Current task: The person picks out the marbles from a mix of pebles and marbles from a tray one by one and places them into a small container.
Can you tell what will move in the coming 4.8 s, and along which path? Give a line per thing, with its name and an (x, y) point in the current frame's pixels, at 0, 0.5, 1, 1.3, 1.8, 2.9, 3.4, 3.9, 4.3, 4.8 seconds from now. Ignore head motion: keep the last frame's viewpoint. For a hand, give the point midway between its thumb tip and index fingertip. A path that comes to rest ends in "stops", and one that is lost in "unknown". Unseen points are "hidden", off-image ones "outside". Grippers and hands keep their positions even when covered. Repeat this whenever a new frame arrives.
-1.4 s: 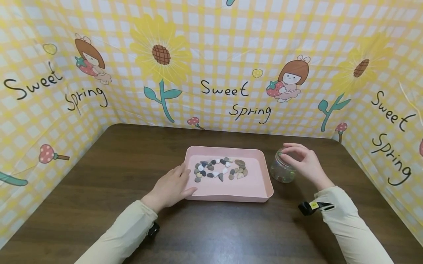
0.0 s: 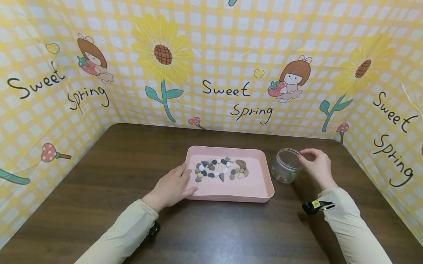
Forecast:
right hand: (292, 154) (282, 148) (256, 146) (243, 148) (223, 151) (202, 153) (198, 159) (198, 164) stops

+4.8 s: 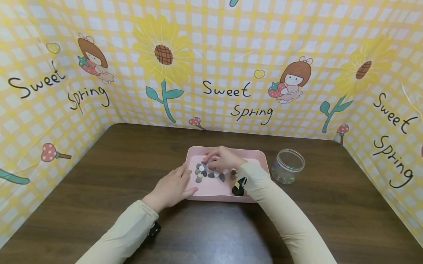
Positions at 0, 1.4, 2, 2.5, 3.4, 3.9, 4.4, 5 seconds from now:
dark blue glass marble: (206, 164) (227, 155) (236, 156) (246, 155) (267, 153) (276, 151) (285, 151) hidden
right hand: (200, 163) (219, 155) (228, 156) (238, 156) (259, 153) (269, 151) (277, 150) unknown

